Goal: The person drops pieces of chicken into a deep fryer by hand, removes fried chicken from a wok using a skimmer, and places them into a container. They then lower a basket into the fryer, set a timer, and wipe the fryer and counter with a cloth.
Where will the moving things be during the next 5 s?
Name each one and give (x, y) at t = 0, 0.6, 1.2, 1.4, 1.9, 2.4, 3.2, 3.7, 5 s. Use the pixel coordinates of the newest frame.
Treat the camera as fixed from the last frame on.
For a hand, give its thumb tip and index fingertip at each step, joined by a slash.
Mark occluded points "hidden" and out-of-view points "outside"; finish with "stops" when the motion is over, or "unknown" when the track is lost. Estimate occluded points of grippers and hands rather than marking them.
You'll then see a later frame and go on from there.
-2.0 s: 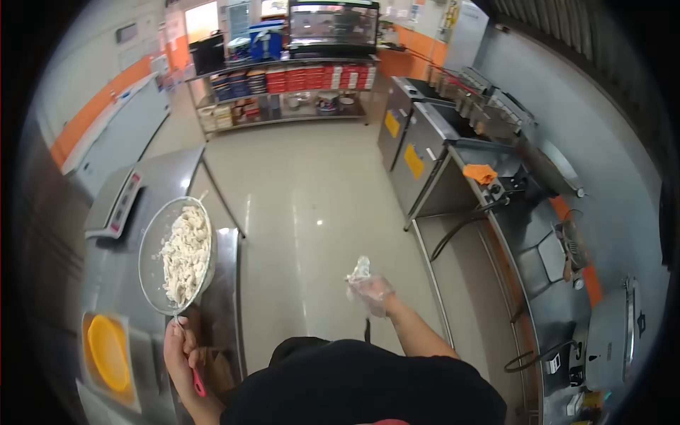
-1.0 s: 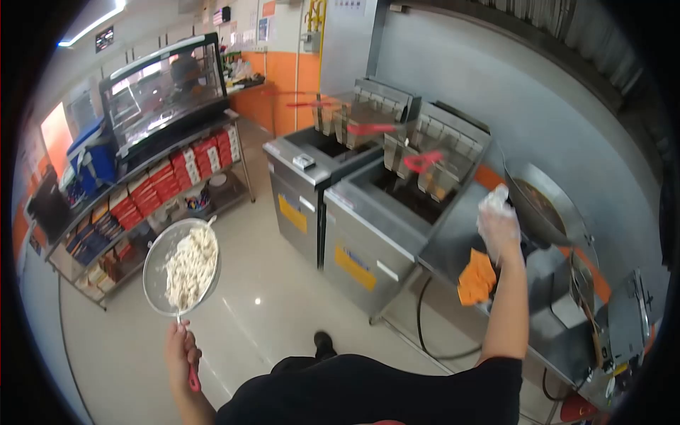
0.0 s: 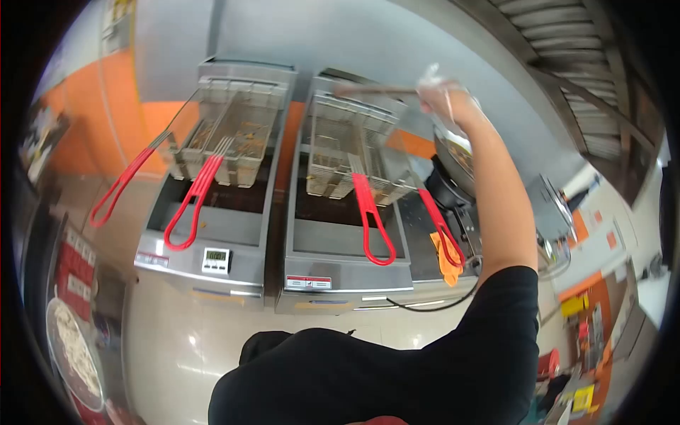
round mesh sieve with red handle: (74, 354) (64, 344) (59, 338) (59, 341) (56, 347) (48, 331) (321, 220) (299, 266) (295, 205)
floured raw chicken pieces: (76, 348) (68, 340) (62, 334) (62, 335) (59, 341) (49, 326) (331, 222) (295, 269) (296, 210)
metal tongs: (385, 91) (221, 119) (230, 138) stops
wire fryer basket with red handle: (335, 157) (335, 157) (335, 157) (332, 151) (335, 128) (323, 175) stops
left hand: (109, 408)/(111, 402) (89, 391)/(87, 383) (94, 401)/(92, 390) (97, 401)/(94, 389) (97, 408)/(92, 396) unknown
right hand: (419, 91)/(427, 105) (225, 122)/(230, 120) (370, 185)/(371, 206) (348, 165)/(342, 176) (348, 205)/(349, 198) (322, 251)/(326, 249) (372, 243)/(372, 238) (311, 263)/(296, 228) (304, 192)/(299, 174)

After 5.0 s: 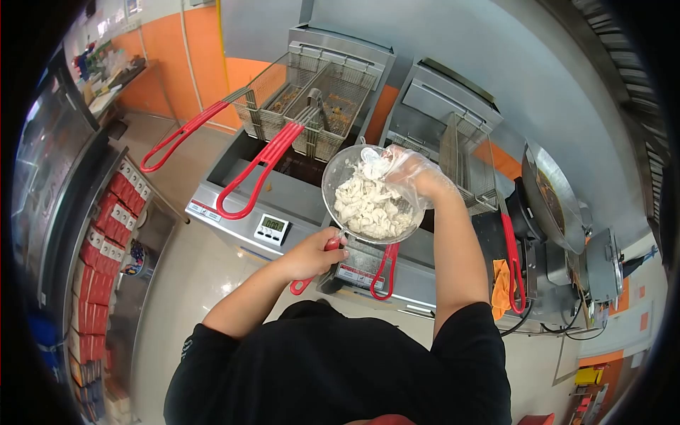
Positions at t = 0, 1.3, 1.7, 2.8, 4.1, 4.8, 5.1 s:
round mesh sieve with red handle: (373, 194) (339, 199) (335, 196) (355, 206) (331, 199) (341, 190) (351, 197)
floured raw chicken pieces: (372, 200) (339, 209) (334, 207) (350, 215) (337, 217) (335, 215) (350, 214)
left hand: (348, 255)/(344, 246) (321, 268)/(316, 259) (325, 264)/(317, 258) (330, 273)/(327, 263) (316, 266)/(311, 257) (327, 257)/(323, 249) (329, 263)/(327, 255)
right hand: (386, 182)/(385, 162) (391, 153)/(395, 167) (401, 139)/(408, 151) (344, 216)/(330, 192) (396, 179)/(397, 172) (333, 227)/(327, 208) (352, 209)/(348, 200)

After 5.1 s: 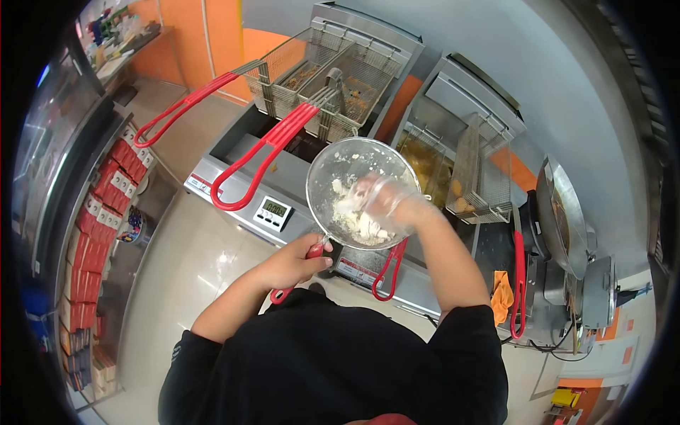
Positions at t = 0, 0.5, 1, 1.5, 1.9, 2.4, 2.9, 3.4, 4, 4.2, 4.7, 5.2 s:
round mesh sieve with red handle: (362, 193) (361, 183) (376, 188) (380, 183) (378, 181) (380, 183) (360, 187) (363, 177) (380, 188) (365, 187) (369, 191) (439, 322)
floured raw chicken pieces: (358, 210) (352, 201) (372, 195) (365, 200) (360, 198) (377, 179) (415, 158) (411, 174) stops
left hand: (330, 263)/(329, 252) (334, 251)/(331, 241) (342, 255)/(340, 246) (346, 251)/(343, 242) (348, 249)/(345, 241) (353, 248)/(349, 240) (325, 259)/(323, 250) (331, 250)/(329, 242) (332, 254)/(332, 245) (324, 256)/(322, 248) (317, 263)/(319, 252) (328, 354)/(332, 344)
right hand: (362, 205)/(358, 194) (367, 225)/(358, 207) (385, 196)/(378, 180) (366, 210)/(359, 191) (364, 206)/(359, 189) (388, 172)/(385, 159) (412, 153)/(424, 161) (406, 129)/(417, 148) (368, 163)/(370, 167) (431, 146)/(428, 147) (425, 215)/(428, 208) (440, 381)/(441, 382)

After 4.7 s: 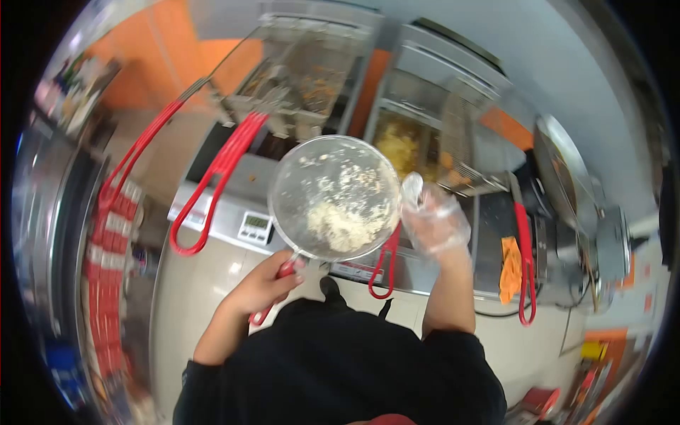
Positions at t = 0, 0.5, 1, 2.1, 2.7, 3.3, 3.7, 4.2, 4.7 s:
round mesh sieve with red handle: (335, 198) (436, 329) outside outside hidden outside outside hidden hidden
left hand: (301, 279)/(301, 267) (324, 373)/(327, 362) (507, 424)/(504, 422) outside outside outside outside outside outside
right hand: (409, 206)/(411, 198) (458, 368)/(460, 368) outside outside outside outside outside outside (551, 410)/(547, 409)

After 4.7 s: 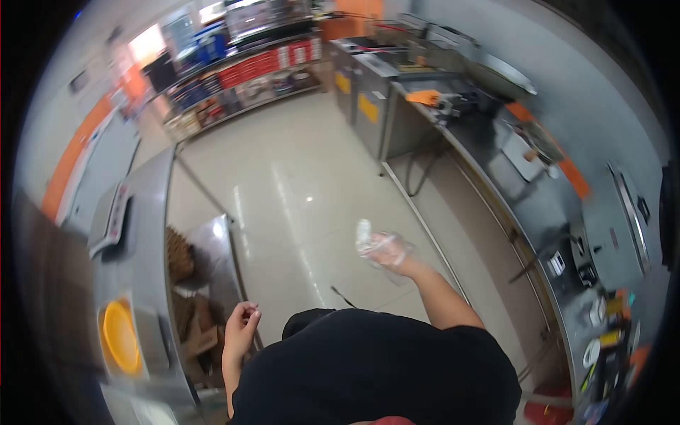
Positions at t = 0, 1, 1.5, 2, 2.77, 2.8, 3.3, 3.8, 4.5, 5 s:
slotted metal spatula: hidden (510, 87) (516, 88) (530, 122) (498, 40) (494, 41) (487, 54) (476, 52) (468, 42) (465, 39)
golden fried chicken pieces: hidden (496, 76) (496, 76) (496, 76) (496, 76) (496, 76) (496, 76) (479, 73) (469, 62) (466, 61)
left hand: (258, 313)/(256, 308) (356, 119)/(352, 120) (436, 102)/(436, 105) (422, 96)/(418, 102) (438, 105)/(433, 104) (438, 104)/(433, 103) (345, 150)/(337, 150) (355, 136)/(348, 139) stops
right hand: (364, 256)/(363, 247) (530, 117)/(535, 111) (515, 112)/(520, 122) (539, 146)/(536, 151) (533, 72)/(537, 70) (530, 71)/(533, 71) (508, 65)/(509, 67) (507, 67)/(511, 70) (493, 61)/(495, 64) (495, 66)/(496, 66)

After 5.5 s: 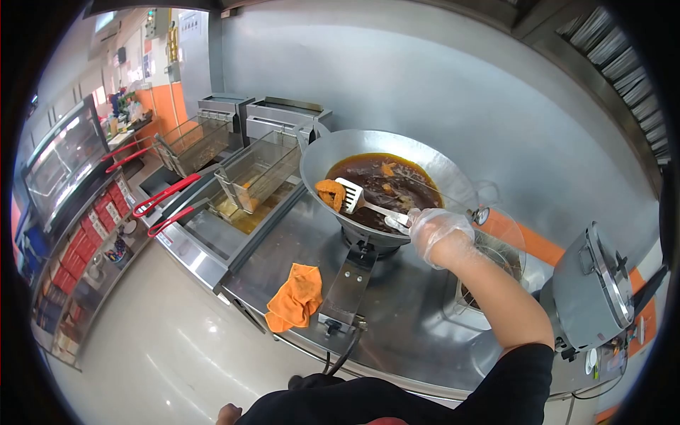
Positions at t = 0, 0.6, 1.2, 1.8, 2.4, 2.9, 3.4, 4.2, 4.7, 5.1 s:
slotted metal spatula: (347, 194) (330, 182) (345, 164) (462, 179) (523, 200) (563, 159) (514, 121) (406, 199) (405, 161) (389, 188)
large wire skimmer with wooden handle: (494, 246) (494, 246) (494, 246) (494, 246) (501, 263) (580, 228) (406, 108) (364, 156) (351, 172) (351, 163)
golden fried chicken pieces: (330, 193) (318, 170) (350, 177) (383, 184) (383, 184) (383, 184) (383, 184) (377, 187) (370, 189) (365, 186)
left hand: (239, 408)/(234, 412) (237, 409)/(232, 413) (240, 407)/(236, 412) (484, 346)/(480, 357) (527, 342)/(526, 341) (579, 322)/(576, 324) (405, 244)/(399, 251) (342, 219)/(335, 225) (343, 213)/(341, 221) (341, 215)/(339, 220)
right hand: (427, 232)/(423, 223) (390, 201)/(398, 204) (406, 170)/(413, 169) (520, 244)/(507, 202) (564, 272)/(561, 227) (609, 219)/(606, 191) (574, 169)/(566, 149) (450, 211)/(449, 200) (444, 174)/(443, 169) (426, 191)/(423, 184)

